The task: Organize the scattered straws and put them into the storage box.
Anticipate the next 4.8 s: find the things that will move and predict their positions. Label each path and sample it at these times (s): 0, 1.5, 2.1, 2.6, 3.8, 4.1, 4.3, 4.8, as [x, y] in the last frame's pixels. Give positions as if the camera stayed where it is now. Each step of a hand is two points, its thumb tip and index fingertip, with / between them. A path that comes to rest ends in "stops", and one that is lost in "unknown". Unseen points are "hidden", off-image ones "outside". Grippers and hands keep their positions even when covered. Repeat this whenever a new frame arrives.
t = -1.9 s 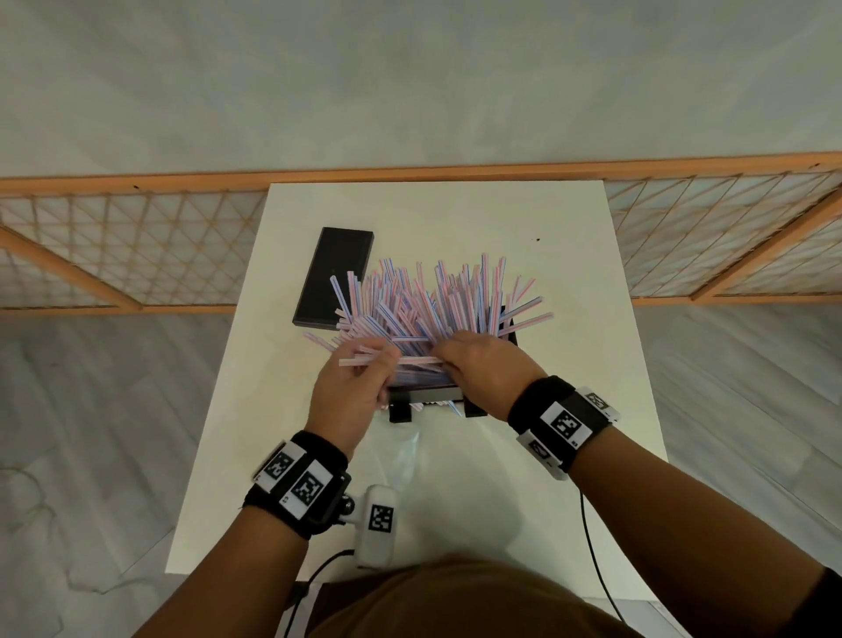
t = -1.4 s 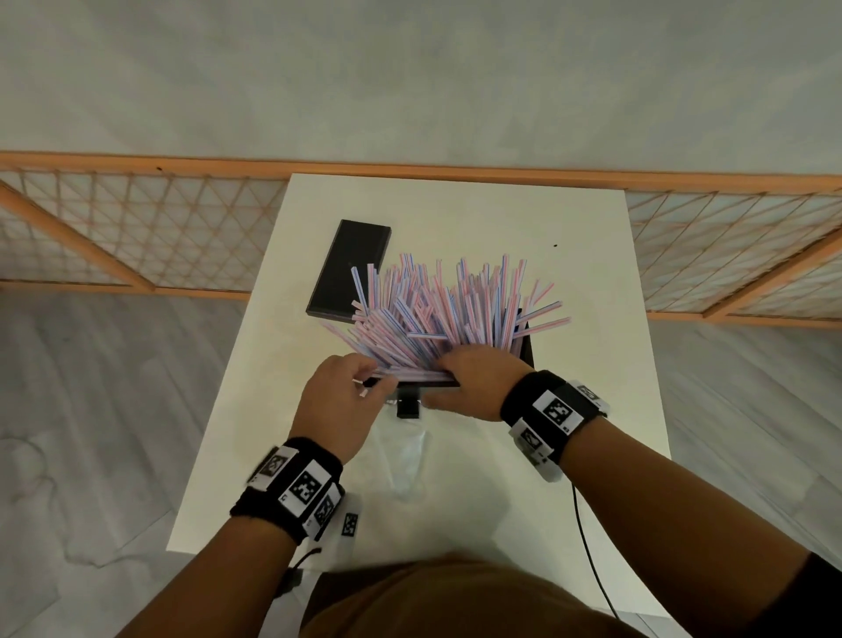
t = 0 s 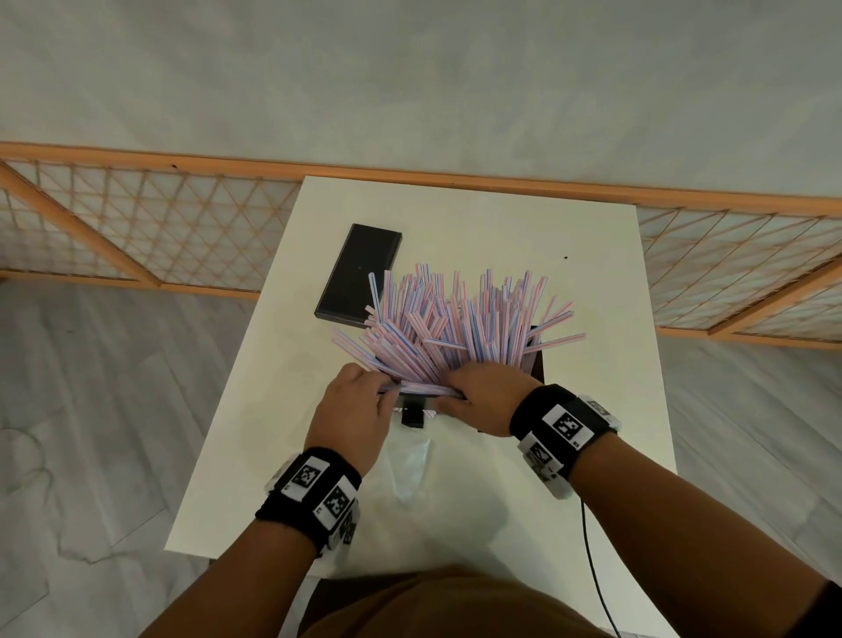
left hand: [393, 388]/[392, 381] [440, 340]/[440, 342] [339, 302]/[351, 310] [326, 335]/[339, 344] [418, 373]/[418, 368] [410, 377]/[407, 343] [433, 392]/[428, 345] [409, 379]/[409, 363]
right hand: [434, 402]/[460, 405] [516, 326]/[540, 308] [508, 331]/[520, 328] [505, 300]/[500, 284] [509, 305]/[516, 314] [548, 265]/[547, 265] [524, 287]/[526, 284] [422, 378]/[388, 326]

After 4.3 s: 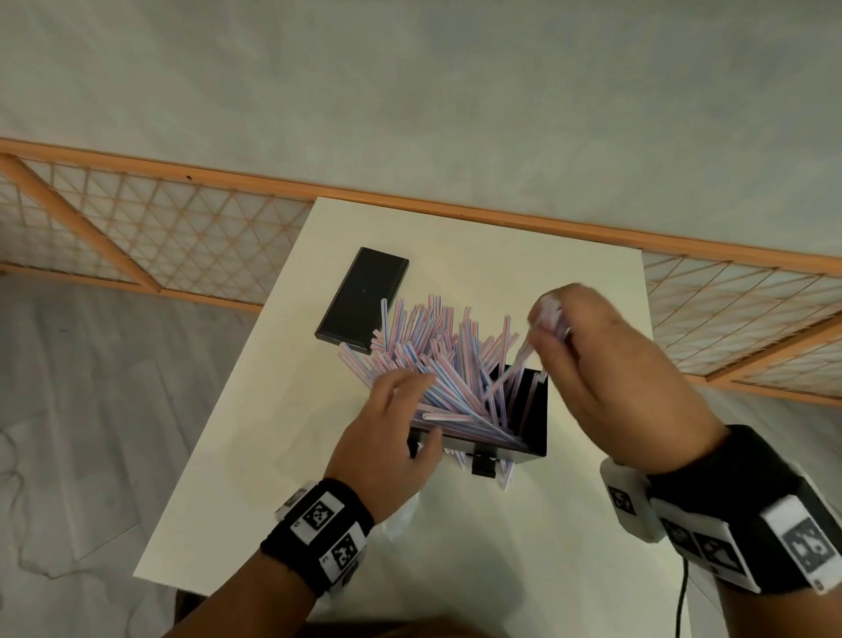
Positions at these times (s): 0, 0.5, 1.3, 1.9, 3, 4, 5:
single striped straw: hidden hidden hidden hidden [422, 533] [451, 542] hidden
left hand: [434, 429]/[432, 379] [408, 412]/[410, 395] [427, 435]/[436, 409] [422, 420]/[427, 402] [413, 425]/[420, 414] [380, 395]/[364, 404] [384, 367]/[391, 379]
right hand: [538, 332]/[539, 330] [423, 413]/[392, 357] [449, 456]/[448, 407] [451, 447]/[453, 410] [457, 421]/[460, 416] [443, 522]/[463, 510] [450, 417]/[456, 413]

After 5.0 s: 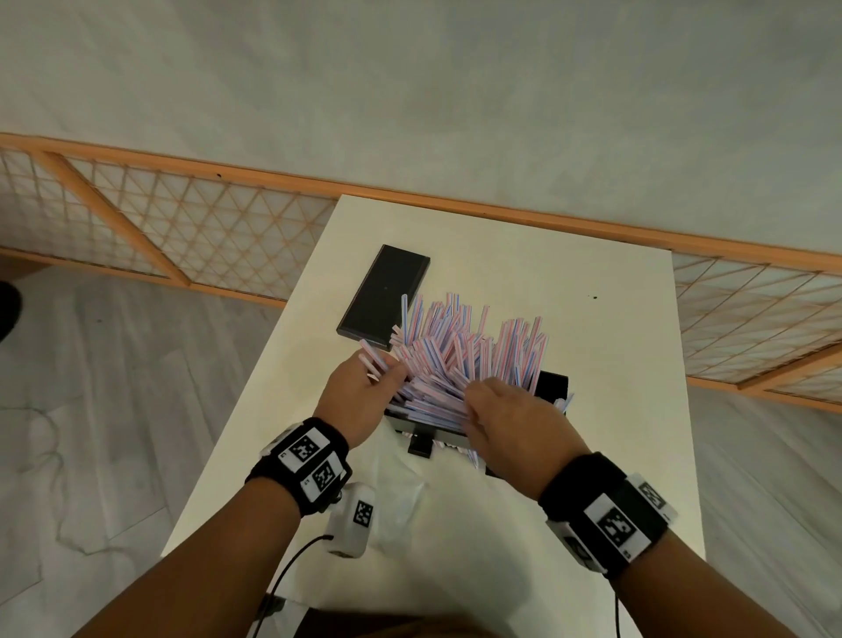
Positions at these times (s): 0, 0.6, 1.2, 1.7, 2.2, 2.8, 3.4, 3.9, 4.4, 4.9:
left hand: [405, 365]/[411, 376] [417, 383]/[417, 393] [377, 318]/[377, 324] [406, 352]/[409, 359] [417, 363]/[397, 354] [408, 358]/[400, 371] [417, 380]/[399, 379] [410, 374]/[391, 381] [418, 383]/[403, 377] [395, 378]/[377, 377]
right hand: [469, 416]/[475, 412] [456, 440]/[469, 419] [477, 450]/[481, 428] [487, 443]/[497, 398] [516, 428]/[512, 428] [537, 413]/[551, 391] [528, 408]/[523, 410] [547, 368]/[538, 361] [505, 383]/[473, 353] [479, 429]/[497, 387]

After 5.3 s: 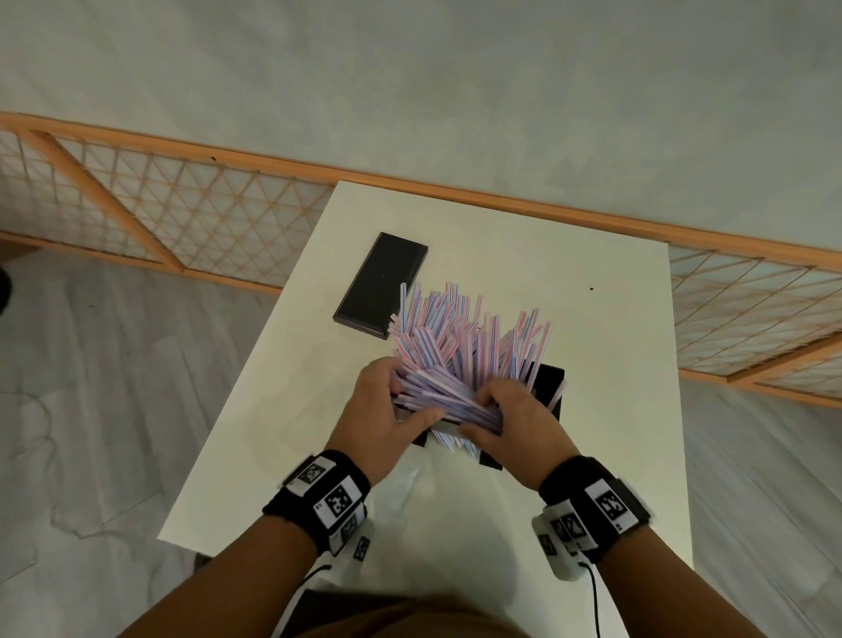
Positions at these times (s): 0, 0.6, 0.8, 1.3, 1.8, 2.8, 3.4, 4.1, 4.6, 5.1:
bunch of pink and blue striped straws: [460, 355] [457, 356] [460, 354] [455, 354] [462, 364] [446, 360] [457, 372] [445, 376] stops
single striped straw: hidden hidden hidden hidden hidden hidden hidden hidden [568, 352] [563, 296]
left hand: [438, 409]/[407, 366] [439, 396]/[406, 346] [449, 404]/[429, 383] [437, 390]/[423, 382] [439, 398]/[426, 376] [469, 451]/[469, 444] [478, 448]/[485, 400] [466, 438]/[466, 415] [471, 442]/[462, 385] [456, 417]/[449, 400]
right hand: [463, 429]/[482, 411] [440, 435]/[462, 414] [441, 442]/[455, 432] [446, 437]/[463, 402] [536, 374]/[541, 352] [464, 410]/[456, 395] [503, 395]/[531, 414] [493, 385]/[513, 398] [499, 396]/[506, 394] [486, 404]/[482, 399]

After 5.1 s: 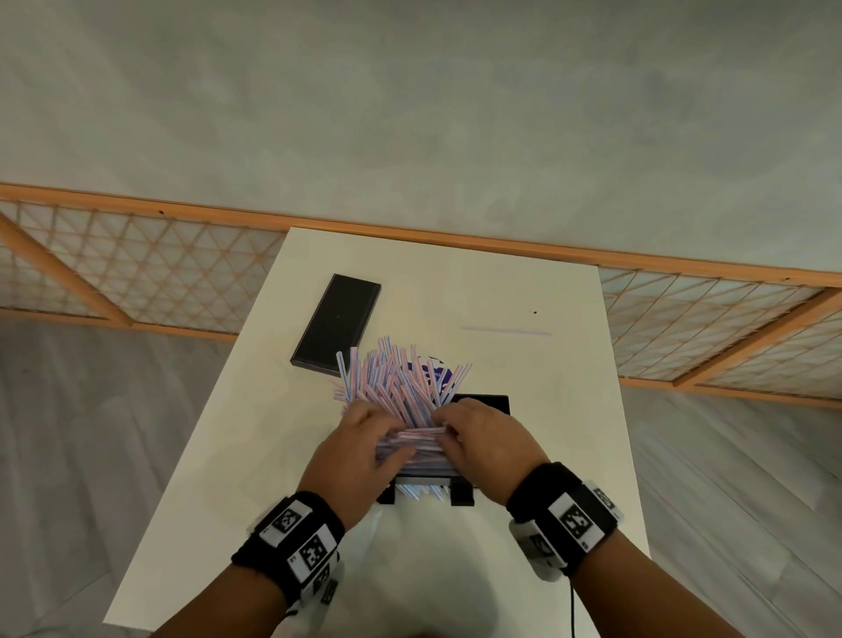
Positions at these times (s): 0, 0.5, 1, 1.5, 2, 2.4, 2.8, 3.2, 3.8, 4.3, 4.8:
single striped straw: [507, 332] [507, 332] [490, 319] [488, 306] hidden hidden hidden hidden hidden hidden hidden
left hand: [412, 447]/[405, 432] [445, 474]/[455, 458] [404, 464]/[421, 463] [408, 452]/[415, 455] [392, 465]/[397, 447] [389, 480]/[409, 461] [417, 479]/[418, 439] [417, 472]/[414, 436] [406, 469]/[406, 436] [358, 436]/[364, 445] [387, 455]/[380, 442]
right hand: [439, 431]/[436, 427] [531, 341]/[532, 336] [522, 331]/[516, 326] [516, 340]/[521, 339] [458, 446]/[461, 445] [412, 469]/[436, 461] [416, 506]/[432, 475] [418, 508]/[419, 471] [441, 456]/[441, 430] [421, 460]/[422, 435] [412, 457]/[409, 436]

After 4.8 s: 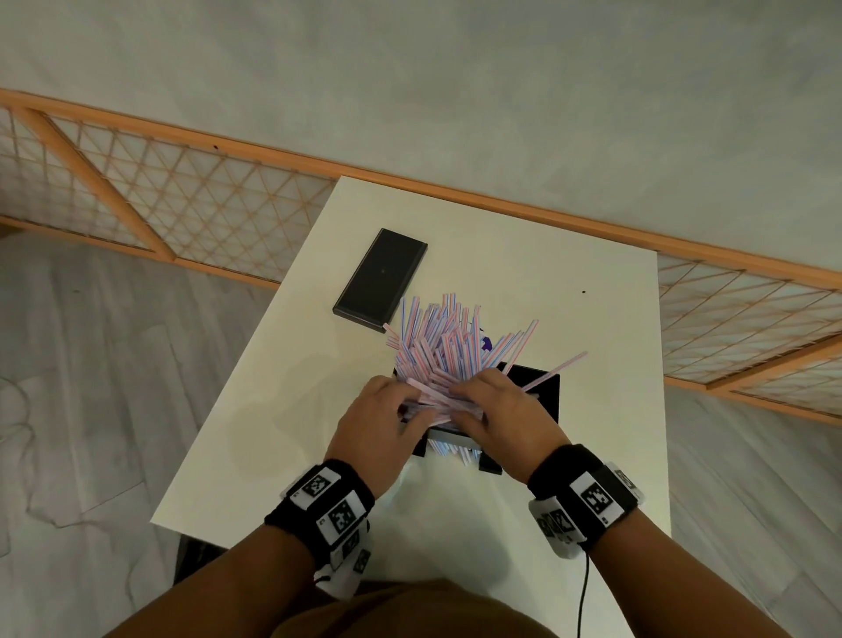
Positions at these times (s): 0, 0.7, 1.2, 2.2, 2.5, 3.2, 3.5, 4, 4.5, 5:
left hand: [431, 409]/[424, 396] [418, 363]/[405, 366] [378, 327]/[368, 335] [431, 361]/[422, 364] [420, 366]/[398, 365] [428, 386]/[400, 370] [418, 381]/[397, 367] [413, 383]/[422, 376] [407, 390]/[424, 377] [399, 400]/[412, 396]
right hand: [454, 415]/[451, 394] [475, 412]/[474, 412] [478, 414]/[481, 390] [480, 402]/[495, 400] [473, 417]/[470, 389] [448, 436]/[452, 407] stops

